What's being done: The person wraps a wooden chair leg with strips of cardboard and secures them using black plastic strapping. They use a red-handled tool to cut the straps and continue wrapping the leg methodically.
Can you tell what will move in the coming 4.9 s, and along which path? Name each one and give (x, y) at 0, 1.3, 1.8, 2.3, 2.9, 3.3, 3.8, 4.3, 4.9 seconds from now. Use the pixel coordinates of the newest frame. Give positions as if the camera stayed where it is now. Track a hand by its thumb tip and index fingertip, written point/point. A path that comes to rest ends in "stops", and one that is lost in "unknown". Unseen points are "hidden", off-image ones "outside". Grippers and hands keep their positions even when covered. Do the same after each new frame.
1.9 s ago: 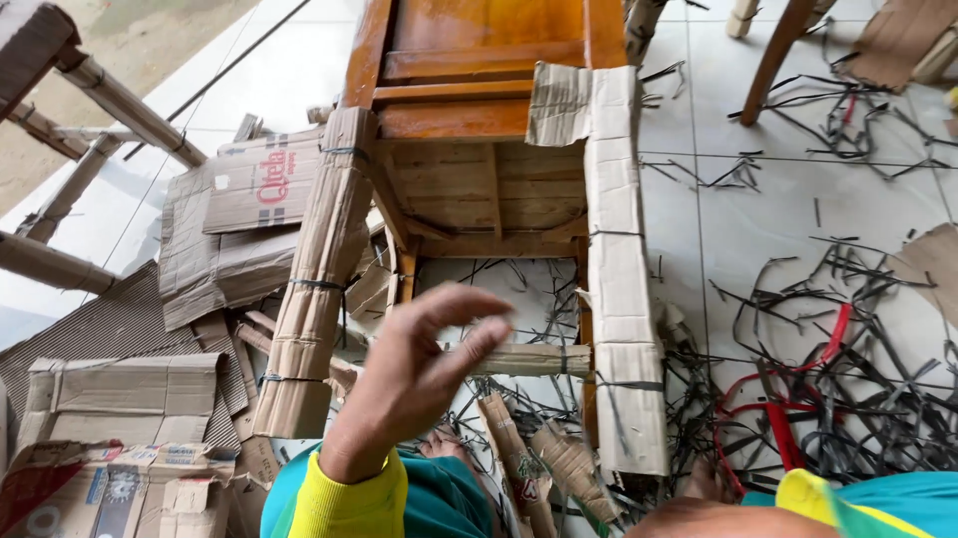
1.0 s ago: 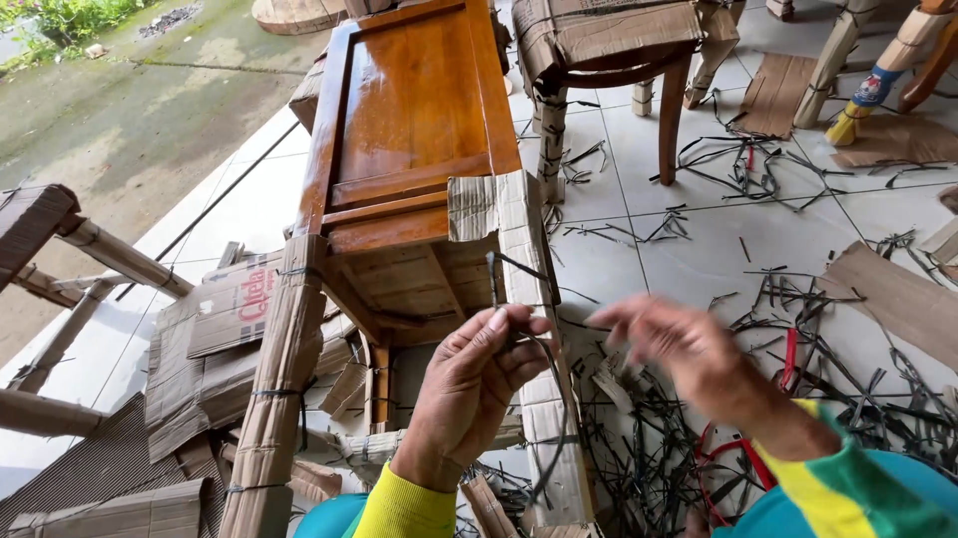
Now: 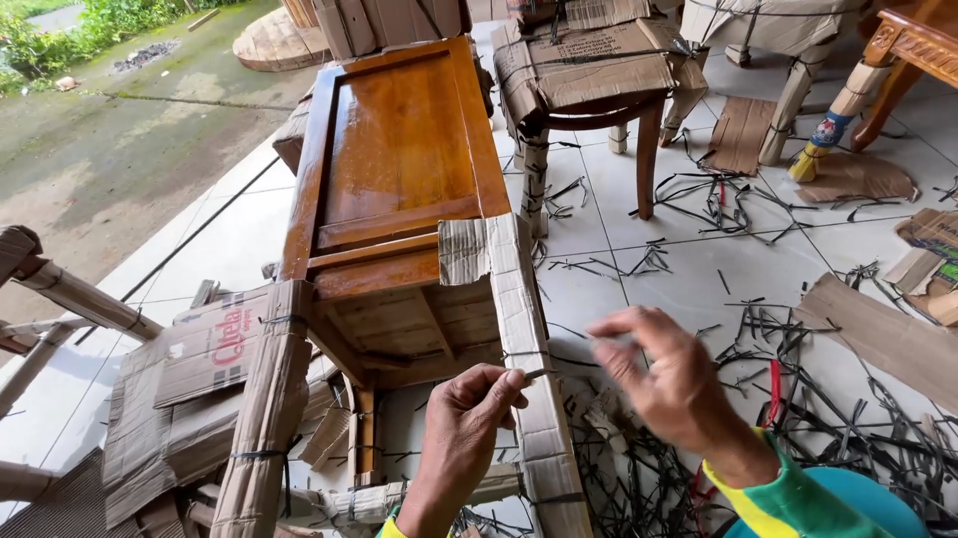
black plastic strap: (539, 374) (541, 380) (537, 377) (573, 369) (565, 382) (552, 314) (524, 292) (505, 291) (483, 289)
left hand: (522, 373)/(527, 395) (543, 386)/(546, 384) (525, 382)/(533, 383) (499, 403)/(503, 401) (525, 385)/(535, 380) (503, 327)/(504, 323) (507, 297)/(515, 308) (491, 296)/(511, 311) (470, 276)/(480, 291)
right hand: (598, 354)/(597, 351) (554, 383)/(545, 409) (563, 388)/(560, 410) (607, 379)/(627, 404) (566, 385)/(554, 401) (569, 318)/(566, 337) (526, 286)/(519, 309) (516, 283)/(507, 309) (534, 278)/(558, 298)

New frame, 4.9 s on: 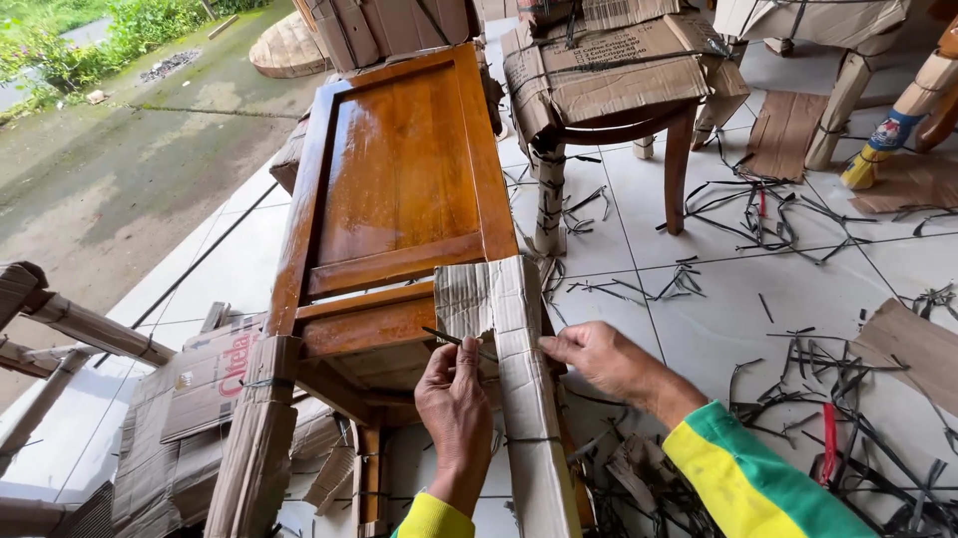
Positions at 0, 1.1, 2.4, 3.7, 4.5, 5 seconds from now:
black plastic strap: (482, 351) (535, 308) (522, 328) (521, 351) (519, 341) (532, 339)
left hand: (467, 337)/(479, 353) (532, 320)/(537, 335) (514, 329)/(515, 331) (481, 358)/(495, 353) (514, 320)/(505, 327) (531, 325)/(525, 327)
right hand: (542, 338)/(569, 361) (557, 300)/(557, 294) (540, 323)/(518, 312) (553, 322)/(567, 336) (544, 308)/(545, 336) (541, 308)/(540, 329)

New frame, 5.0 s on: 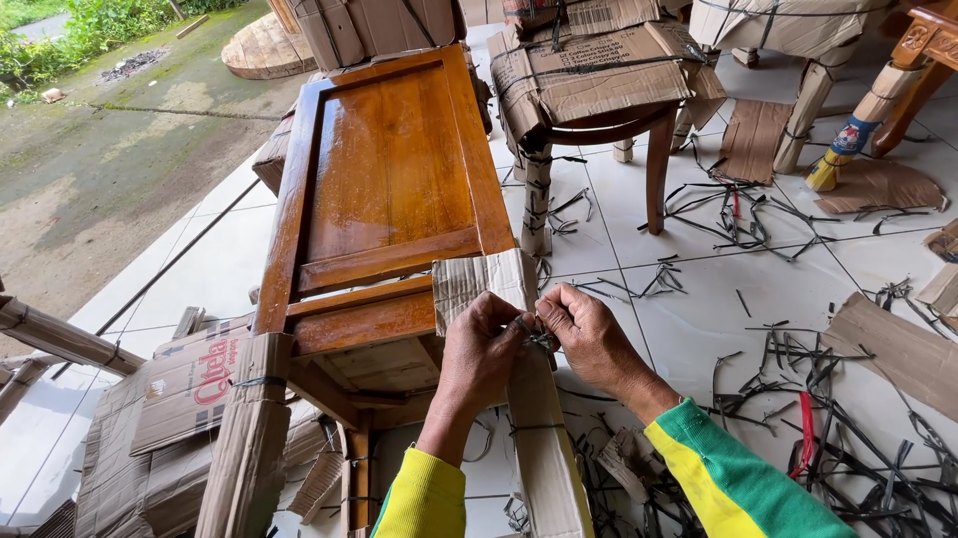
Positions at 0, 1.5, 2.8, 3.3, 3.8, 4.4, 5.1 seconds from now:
black plastic strap: (531, 332) (534, 298) (523, 312) (523, 317) (535, 311) (557, 301) (570, 304)
left hand: (530, 318)/(524, 320) (527, 309)/(523, 318) (503, 296)/(506, 318) (493, 284)/(510, 310) (522, 283)/(519, 306) (550, 280)/(535, 298) (563, 283)/(536, 303)
right hand: (540, 300)/(539, 321) (563, 291)/(570, 275) (554, 321)/(551, 334) (552, 321)/(554, 335) (563, 316)/(555, 331) (560, 313)/(559, 324) (555, 340)/(561, 350)

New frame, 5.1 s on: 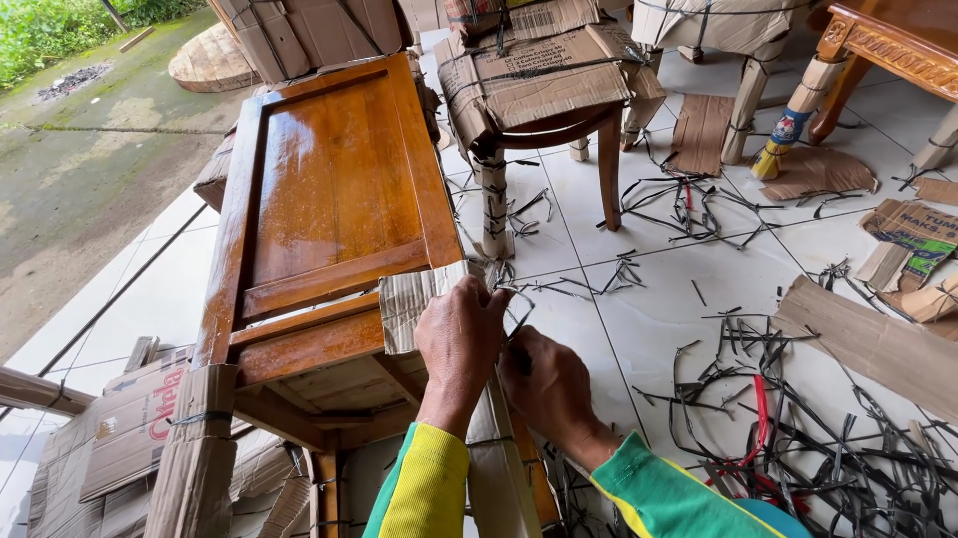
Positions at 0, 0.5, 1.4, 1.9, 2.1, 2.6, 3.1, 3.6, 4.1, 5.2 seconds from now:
black plastic strap: (519, 311) (519, 314) (505, 315) (507, 315) (502, 315) (498, 320) (496, 323) (492, 316) (508, 321) (487, 325)
left hand: (510, 291)/(486, 312) (502, 293)/(488, 321) (495, 301)/(492, 304) (488, 297)/(487, 305) (491, 306)/(492, 305) (489, 318)/(488, 303) (496, 330)/(482, 326) (476, 313)/(481, 317) (484, 320)/(481, 319) (481, 326)/(476, 314)
right hand: (507, 348)/(514, 358) (512, 338)/(512, 351) (511, 321)/(512, 323) (518, 342)/(527, 336) (515, 329)/(525, 319) (499, 343)/(499, 351) (502, 324)/(501, 335) (505, 317)/(509, 322) (511, 332)/(510, 346) (487, 329)/(487, 322)

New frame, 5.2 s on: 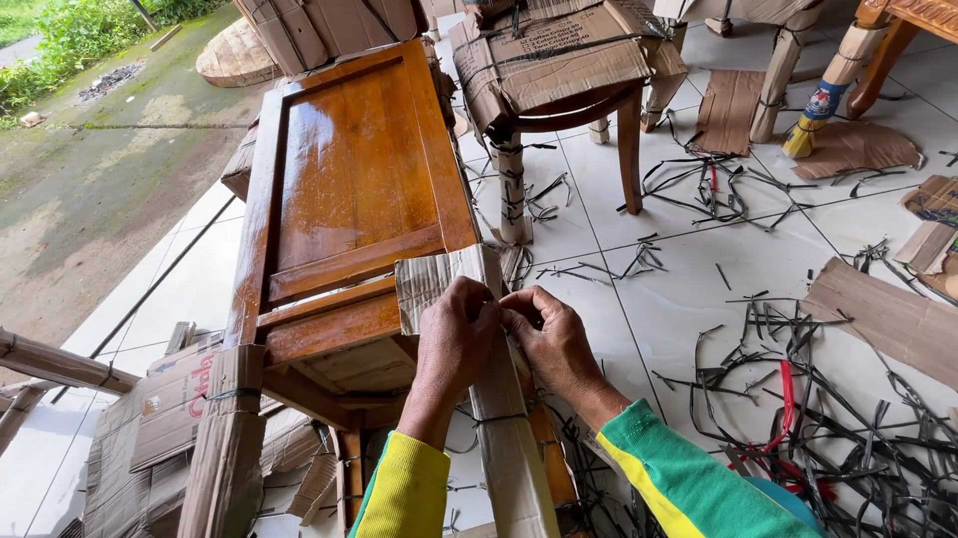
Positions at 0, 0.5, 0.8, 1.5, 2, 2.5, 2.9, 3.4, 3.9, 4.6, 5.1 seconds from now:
black plastic strap: (500, 306) (496, 316) (496, 314) (499, 313) (495, 317) (501, 318) (518, 329) (521, 318) (513, 316) (483, 311) (482, 313)
red-handled utility knife: hidden hidden hidden hidden hidden hidden hidden (757, 508) (764, 494) (650, 348) (560, 344)
left hand: (494, 307)/(490, 295) (492, 327)/(476, 284) (486, 324)/(473, 281) (498, 327)/(495, 318) (477, 312)/(483, 312) (473, 308)/(478, 314) (512, 329)/(516, 318) (505, 322)/(507, 311) (498, 316)/(503, 309) (477, 301)/(474, 305) (479, 312)/(475, 315)
right hand: (500, 310)/(501, 303) (508, 309)/(507, 306) (500, 324)/(493, 314) (501, 307)/(492, 314) (511, 312)/(508, 326) (522, 315)/(513, 331) (511, 324)/(510, 341) (621, 371)/(623, 383) (759, 500)/(782, 499) (660, 362)/(656, 337) (578, 361)/(571, 325)

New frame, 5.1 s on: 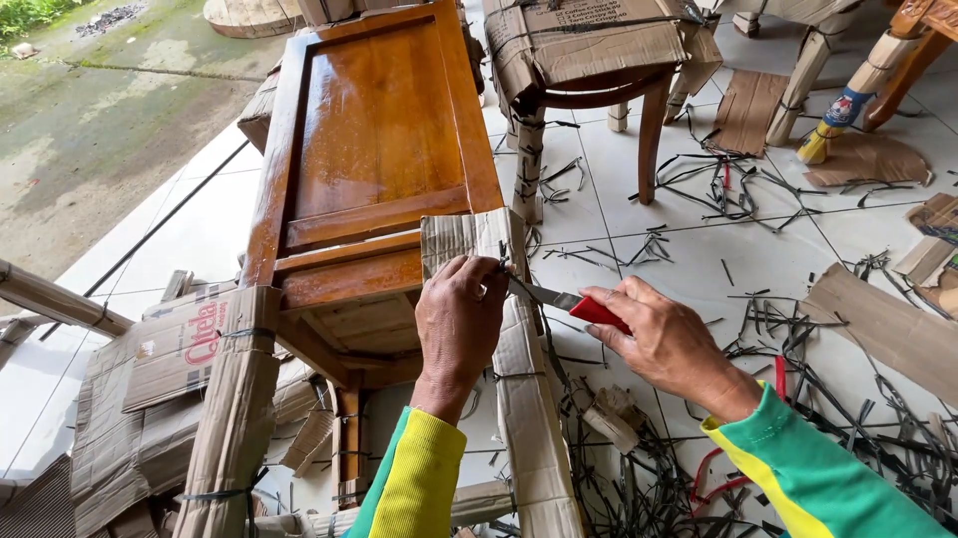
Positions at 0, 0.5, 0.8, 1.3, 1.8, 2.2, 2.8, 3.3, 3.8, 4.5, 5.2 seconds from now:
black plastic strap: (507, 272) (517, 267) (492, 280) (508, 291) (512, 302) (518, 306) (491, 300) (514, 327) (533, 337) (535, 352) (560, 341)
red-handled utility knife: (584, 308) (554, 274) (582, 269) (604, 284) (599, 307) (568, 299) (624, 324) (669, 443) (682, 490) stops
left hand: (505, 271)/(500, 274) (513, 274)/(509, 280) (453, 283)/(473, 266) (511, 285)/(484, 310) (503, 293)/(501, 293) (508, 294)/(510, 294) (447, 264)/(458, 282) (492, 316)/(493, 312) (518, 338)/(525, 327) (381, 380)/(383, 369) (574, 458)/(570, 475)
right hand: (595, 329)/(591, 294) (561, 296)/(563, 262) (582, 288)/(585, 260) (605, 301)/(604, 273) (611, 325)/(598, 293) (573, 318)/(565, 283) (613, 338)/(628, 326) (684, 458)/(686, 465) (609, 325)/(590, 286) (581, 358)/(569, 373) (563, 323)/(546, 321)

